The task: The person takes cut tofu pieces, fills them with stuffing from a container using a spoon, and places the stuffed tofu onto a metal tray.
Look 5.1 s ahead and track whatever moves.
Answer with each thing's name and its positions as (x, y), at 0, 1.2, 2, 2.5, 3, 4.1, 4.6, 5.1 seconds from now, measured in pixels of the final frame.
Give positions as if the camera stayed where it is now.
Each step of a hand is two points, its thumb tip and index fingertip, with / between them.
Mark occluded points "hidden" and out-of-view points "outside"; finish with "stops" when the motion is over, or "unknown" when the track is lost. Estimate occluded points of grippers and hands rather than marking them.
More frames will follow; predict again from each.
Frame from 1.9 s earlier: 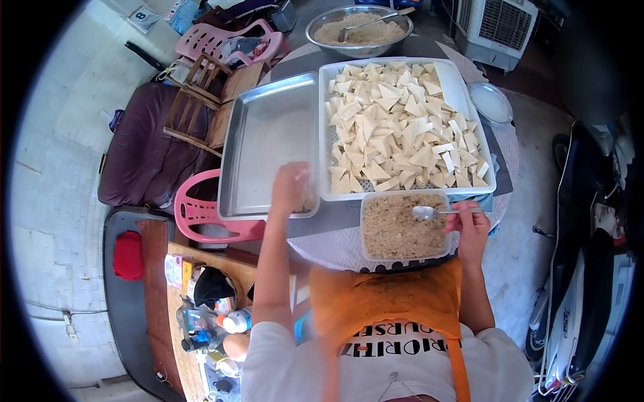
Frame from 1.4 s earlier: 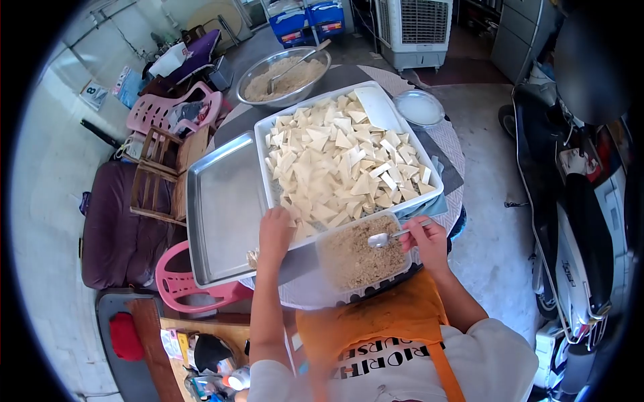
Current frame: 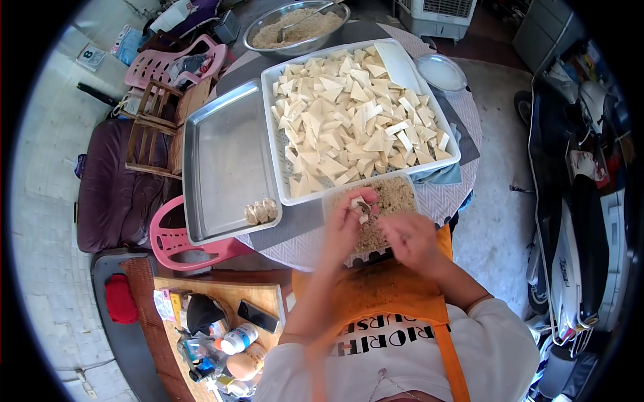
metal spoon: (378, 217) (392, 205) (389, 205) (394, 195) (405, 191) (403, 196) (416, 190) (415, 190)
triangular tofu piece: (360, 208) (371, 206) (359, 208) (344, 212) (357, 212) (354, 216) (361, 209) (353, 216)
left hand: (364, 209)/(368, 192) (370, 198)/(372, 191) (348, 190)/(368, 192) (339, 195)/(347, 198) (353, 196)/(362, 199) (349, 193)/(358, 216) (354, 194)/(371, 205) (343, 190)/(352, 217)
right hand: (388, 228)/(388, 222) (393, 196)/(392, 197) (410, 195)/(401, 202) (413, 182)/(404, 188) (428, 184)/(418, 188) (427, 184)/(419, 188) (439, 180)/(430, 184) unknown

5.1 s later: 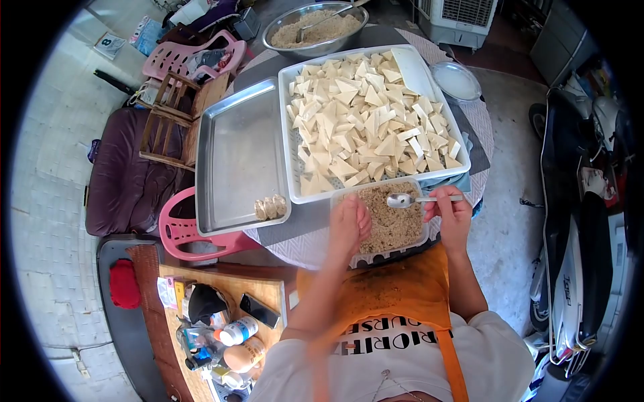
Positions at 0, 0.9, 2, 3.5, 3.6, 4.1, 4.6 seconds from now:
metal spoon: (422, 197) (421, 197) (414, 200) (421, 204) (427, 208) (405, 200) (388, 220)
triangular tofu piece: (359, 218) (368, 205) (321, 202) (250, 210) stops
triangular tofu piece: hidden hidden hidden hidden (320, 164) (341, 192) (362, 198)
left hand: (351, 192)/(358, 218) (367, 198)/(374, 194) (310, 187)/(323, 191) (321, 162)/(321, 154) (316, 167)/(316, 158) (340, 193)/(341, 175) (363, 204)/(367, 181)

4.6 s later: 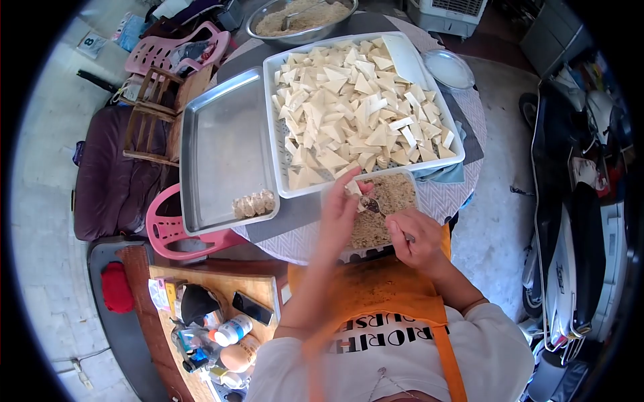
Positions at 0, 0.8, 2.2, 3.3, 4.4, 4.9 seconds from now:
metal spoon: (385, 216) (402, 199) (396, 196) (382, 200) (405, 195) (405, 195)
triangular tofu piece: (355, 192) (345, 198) (357, 198) (352, 203) (349, 214) (350, 211)
left hand: (356, 199)/(360, 174) (350, 200)/(355, 186) (360, 196)/(361, 190) (334, 182)/(359, 185) (346, 183)/(355, 207) (338, 179)/(358, 189)
right hand: (393, 224)/(394, 220) (415, 191)/(408, 195) (413, 187)/(405, 194) (400, 193)/(392, 196) (431, 184)/(422, 188) (429, 183)/(420, 188)

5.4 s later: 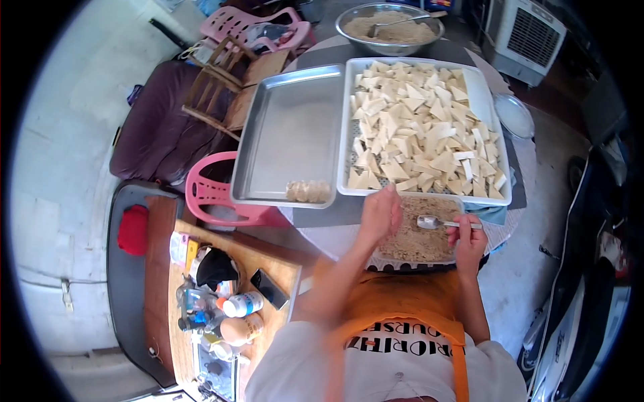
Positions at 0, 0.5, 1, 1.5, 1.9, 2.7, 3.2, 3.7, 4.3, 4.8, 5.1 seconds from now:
metal spoon: (444, 223) (442, 224) (442, 224) (443, 225) (447, 220) (450, 221) (440, 230) (434, 234) (451, 218) (454, 226) (446, 226)
triangular tofu piece: (392, 217) (283, 184) (283, 189) stops
triangular tofu piece: hidden hidden hidden hidden (371, 184) (408, 214) (413, 207) (422, 215) (402, 209) (424, 219) (425, 220)
left hand: (387, 185)/(389, 207) (280, 175)/(281, 170) (274, 182)/(277, 178) (364, 180)/(359, 174) (383, 187)/(383, 175) (415, 215)/(419, 196) (416, 212)/(420, 188) (417, 222)/(431, 198) (406, 213)/(414, 198) (422, 221)/(431, 207) (425, 212)/(431, 203)
right hand: (464, 218)/(456, 220) (458, 220)/(451, 222) (459, 220)/(451, 223) (459, 222)/(452, 224) (468, 218)/(459, 220) (468, 226)/(460, 224) (448, 236)/(447, 233) (438, 239)/(439, 236) (458, 213)/(450, 218) (455, 221)/(452, 222) (447, 226)/(450, 224)

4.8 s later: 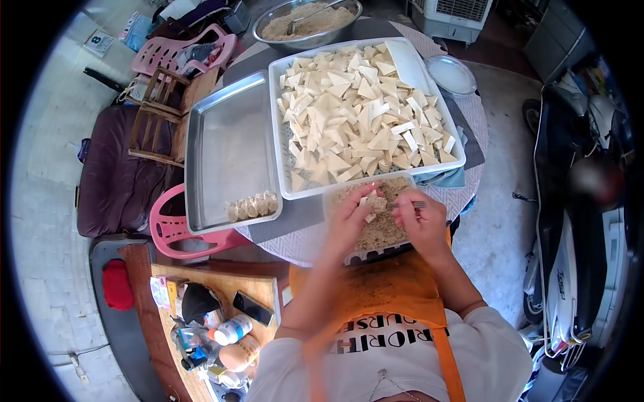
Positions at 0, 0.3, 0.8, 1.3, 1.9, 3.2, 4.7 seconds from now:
metal spoon: (402, 206) (389, 210) (419, 198) (386, 203) (402, 197) (406, 199) (396, 202)
triangular tofu piece: (372, 205) (373, 206) (363, 205) (356, 211) (346, 208) (353, 211) (345, 209)
left hand: (370, 207)/(377, 190) (370, 199)/(374, 188) (368, 200)/(374, 194) (341, 189)/(365, 189) (342, 188)/(355, 203) (350, 192)/(360, 208) (336, 187)/(352, 203)
right hand: (402, 201)/(400, 202) (390, 209)/(393, 207) (448, 186)/(437, 191) (409, 193)/(399, 198) (428, 188)/(416, 192) (424, 192)/(417, 193) (416, 195)/(409, 200)

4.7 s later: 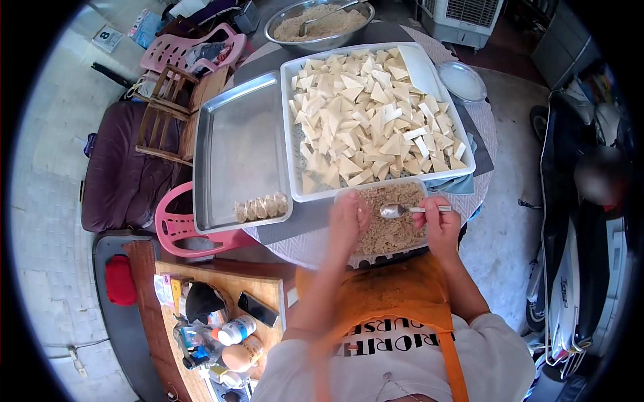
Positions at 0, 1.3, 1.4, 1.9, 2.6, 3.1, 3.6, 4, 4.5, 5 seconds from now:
metal spoon: (410, 209) (400, 213) (401, 213) (402, 213) (408, 210) (396, 221) (391, 225) (406, 203) (413, 207) (409, 207)
triangular tofu piece: (360, 215) (229, 213) (234, 212) stops
triangular tofu piece: hidden hidden hidden hidden (315, 173) (359, 203) (372, 208) (353, 204) (372, 208) (358, 210)
left hand: (350, 192)/(366, 209) (223, 201)/(225, 199) (231, 191)/(233, 188) (310, 183)/(316, 181) (312, 179)/(313, 166) (362, 206)/(363, 186) (370, 215)/(378, 192) (361, 207)/(363, 192) (376, 209)/(382, 195) (358, 199)/(365, 197)
right hand: (429, 203)/(421, 207) (415, 205)/(410, 211) (415, 205)/(410, 211) (417, 206)/(410, 211) (419, 207)/(417, 207) (409, 227)/(408, 225) (399, 234)/(399, 230) (412, 205)/(410, 204) (427, 200)/(420, 203) (414, 201)/(415, 205)

